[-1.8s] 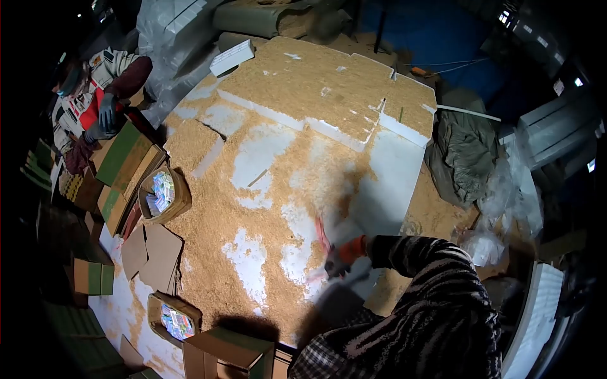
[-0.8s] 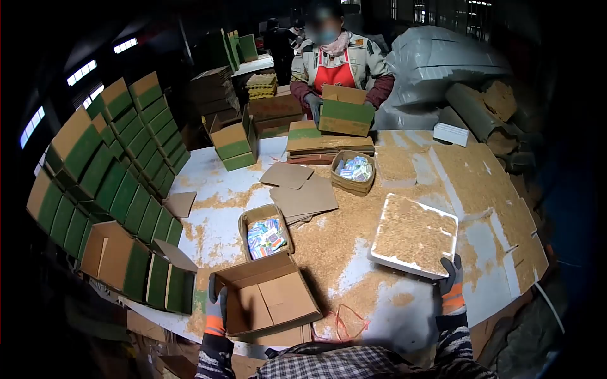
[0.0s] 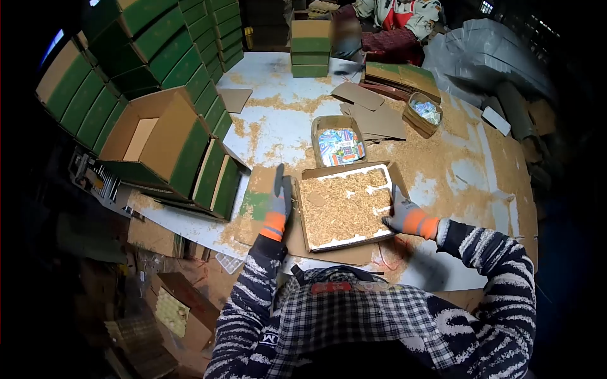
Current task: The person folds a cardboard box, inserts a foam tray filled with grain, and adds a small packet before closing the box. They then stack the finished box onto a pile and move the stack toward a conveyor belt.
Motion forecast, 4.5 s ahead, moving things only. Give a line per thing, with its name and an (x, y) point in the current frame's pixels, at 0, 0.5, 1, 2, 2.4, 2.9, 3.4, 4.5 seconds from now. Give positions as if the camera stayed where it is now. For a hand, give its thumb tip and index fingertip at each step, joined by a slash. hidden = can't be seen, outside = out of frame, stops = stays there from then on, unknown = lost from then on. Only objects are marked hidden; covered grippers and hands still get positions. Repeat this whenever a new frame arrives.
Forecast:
green and brown cardboard box: (351, 207) (352, 202) (352, 202) (352, 202) (343, 208) (171, 84) (137, 127) (137, 127)
green and brown cardboard box: (261, 204) (261, 204) (261, 204) (261, 204) (261, 204) (261, 204) (261, 204) (329, 193)
brown cardboard sheet: (246, 138) (235, 139) (264, 88) (350, 204) (350, 204) (155, 74) hidden hidden
small printed packet: hidden hidden (355, 132) (356, 219) (356, 219) (164, 94) hidden hidden
left hand: (287, 180)/(277, 167) (249, 156)/(242, 154) (246, 136)/(219, 117) (291, 215)/(291, 202) (315, 218)/(302, 208) (96, 174)/(76, 173) (118, 183)/(107, 179) (294, 160)/(288, 149)
right hand: (383, 219)/(393, 188) (367, 152)/(366, 144) (365, 128)/(366, 128) (403, 191)/(407, 167) (375, 205)/(381, 182) (245, 80)/(252, 63) (192, 153)/(204, 123) (396, 214)/(392, 211)

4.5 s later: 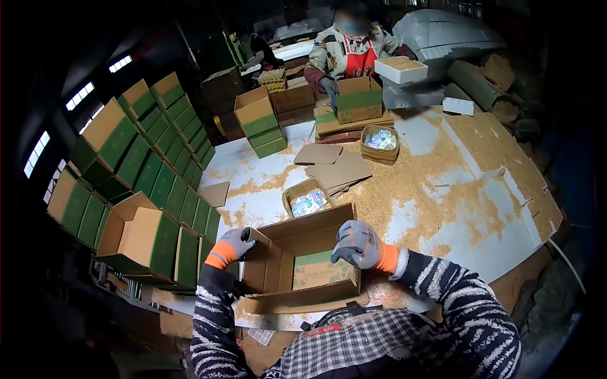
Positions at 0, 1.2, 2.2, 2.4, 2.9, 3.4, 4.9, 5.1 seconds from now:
green and brown cardboard box: (302, 256) (331, 264) (261, 246) (284, 272) (325, 244) (342, 271) (335, 278) (335, 278)
foam tray of grain: hidden (493, 153) (472, 167) (465, 182) (384, 175) (329, 243) (340, 258) (340, 258)
left hand: (258, 240)/(253, 232) (341, 282)/(349, 267) (232, 268)/(220, 255) (236, 255)/(232, 233) (281, 236)/(287, 215) (289, 226)/(288, 215) (314, 207)/(311, 201) (316, 210)/(314, 205)
right hand: (336, 261)/(333, 259) (383, 271)/(376, 268) (478, 187)/(481, 184) (471, 210)/(478, 199) (434, 200)/(433, 182) (358, 218)/(360, 185) (361, 174)/(354, 163) (360, 175)/(354, 173)

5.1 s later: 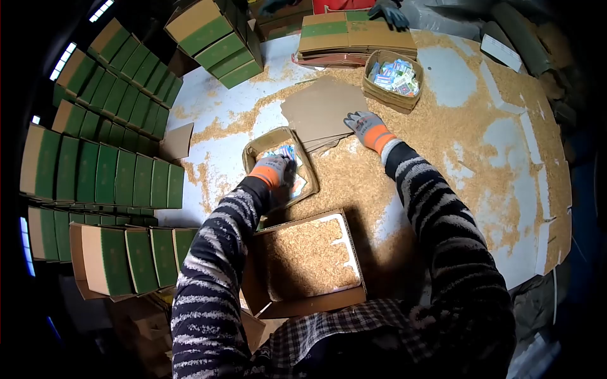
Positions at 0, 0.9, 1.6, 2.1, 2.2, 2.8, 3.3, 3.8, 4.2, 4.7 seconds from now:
green and brown cardboard box: (305, 263) (305, 263) (305, 263) (305, 263) (305, 263) (306, 241) (302, 248) (64, 263) (74, 276) (80, 273)
green and brown cardboard box: (222, 283) (222, 283) (222, 283) (222, 283) (222, 283) (222, 283) (222, 283) (222, 283) (222, 283) (260, 270)
brown cardboard sheet: (324, 108) (299, 258) (305, 262) (329, 237) (308, 238) (317, 237) (317, 237) hidden hidden hidden
small printed packet: hidden hidden (291, 171) (283, 304) (288, 297) (304, 272) (304, 272) hidden hidden hidden
left hand: (285, 179)/(283, 169) (269, 169)/(270, 160) (284, 176)/(285, 172) (257, 322)/(268, 322) (281, 293)/(288, 281) (280, 278)/(269, 260) (273, 282)/(258, 265) (82, 299)/(75, 305) (94, 268)/(90, 263) (230, 273)/(208, 260)
right hand: (356, 128)/(348, 122) (342, 306)/(339, 301) (321, 295)/(317, 288) (314, 288)/(313, 285) (315, 287)/(314, 282) (343, 277)/(340, 243) (321, 271)/(334, 235) (68, 285)/(69, 260) (84, 282)/(82, 253) (287, 315)/(272, 296)

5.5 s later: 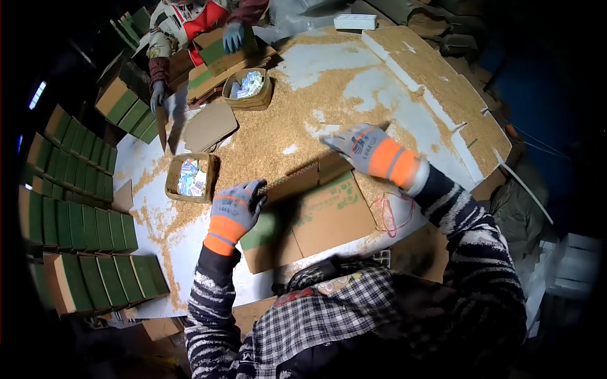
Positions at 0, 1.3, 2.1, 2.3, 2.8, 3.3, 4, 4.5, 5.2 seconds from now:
green and brown cardboard box: (308, 178) (316, 190) (333, 199) (329, 195) (315, 198) (325, 210) (311, 202) stops
foam tray of grain: (482, 147) (482, 147) (482, 147) (480, 149) (459, 131) (306, 201) (300, 209) (291, 208) (274, 206)
brown cardboard sheet: hidden hidden hidden hidden hidden (204, 129) (204, 129) (197, 129) (210, 160)
left hand: (260, 200)/(258, 181) (295, 207)/(302, 189) (329, 248)/(327, 236) (313, 227)/(313, 221) (270, 211)/(250, 199) (268, 215)/(248, 203) (237, 206)/(217, 192) (194, 188)/(189, 189) (169, 213)/(169, 209)
right hand: (337, 158)/(321, 134) (327, 257)/(314, 233) (441, 155)/(449, 152) (489, 166)/(488, 174) (480, 160)/(482, 153) (347, 188)/(353, 149) (341, 204)/(351, 184) (225, 139)/(212, 120) (251, 143)/(236, 145)

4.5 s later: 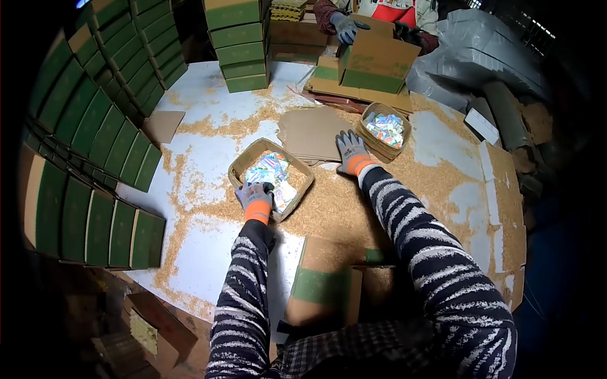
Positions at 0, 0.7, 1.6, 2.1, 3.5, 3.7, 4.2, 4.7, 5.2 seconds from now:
green and brown cardboard box: (384, 289) (384, 289) (384, 289) (386, 289) (220, 257) stops
green and brown cardboard box: (322, 282) (322, 282) (322, 282) (322, 282) (388, 300) (386, 319) (391, 301) (429, 275) (409, 291)
foam tray of grain: (404, 311) (414, 319) hidden hidden hidden hidden hidden hidden hidden
foam tray of grain: hidden hidden hidden hidden (521, 271) (521, 271) (521, 271) (521, 271) (524, 258)
brown cardboard sheet: (315, 133) (371, 225) (390, 282) (213, 267) stops
small printed packet: hidden (244, 195) (378, 275) (207, 265) stops
left hand: (271, 194)/(262, 189) (246, 226)/(246, 219) (387, 325)/(392, 303) (374, 307)/(353, 284) (380, 313)/(381, 287) (383, 335)/(372, 310) (373, 314)/(384, 305) (380, 320)/(387, 294) (394, 321)/(395, 317)
right hand: (339, 168)/(339, 137) (432, 249)/(423, 245) (421, 293)/(417, 282) (414, 301)/(424, 275) (423, 314)/(445, 290) (424, 357)/(435, 348) (423, 355)/(424, 328) (455, 320)/(472, 299) (502, 270)/(503, 270)

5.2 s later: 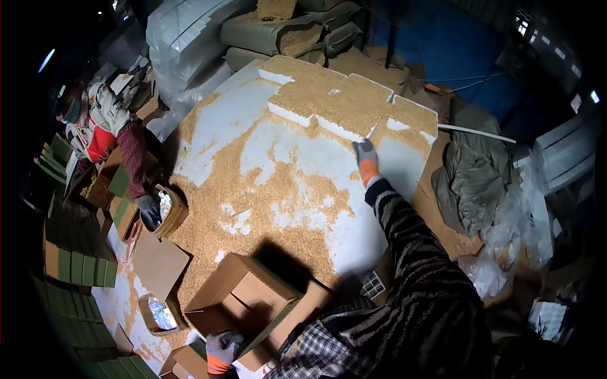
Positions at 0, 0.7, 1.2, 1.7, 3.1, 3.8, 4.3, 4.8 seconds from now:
green and brown cardboard box: (245, 303) (232, 300) (258, 319) (236, 311) (239, 310) (239, 310) (210, 344) (181, 371)
foam tray of grain: (349, 116) (295, 160) (207, 354) (224, 338) (220, 335) hidden hidden hidden
brown cardboard sheet: (159, 265) (159, 265) (159, 265) (159, 265) (161, 280) (245, 309) (205, 361) outside
small printed packet: hidden hidden hidden hidden (140, 319) (242, 320) (219, 354) outside
left hand: (237, 343)/(239, 337) (198, 322)/(183, 311) (198, 324)/(191, 314) (215, 337)/(195, 327) (142, 330)/(137, 325) (218, 345)/(201, 333) outside/(194, 369) outside
right hand: (353, 146)/(360, 140) (340, 167)/(345, 163) (258, 305)/(252, 278) (272, 309)/(261, 290) (172, 281)/(162, 281) (260, 276)/(249, 255) (217, 344)/(202, 315) (192, 373)/(184, 353)

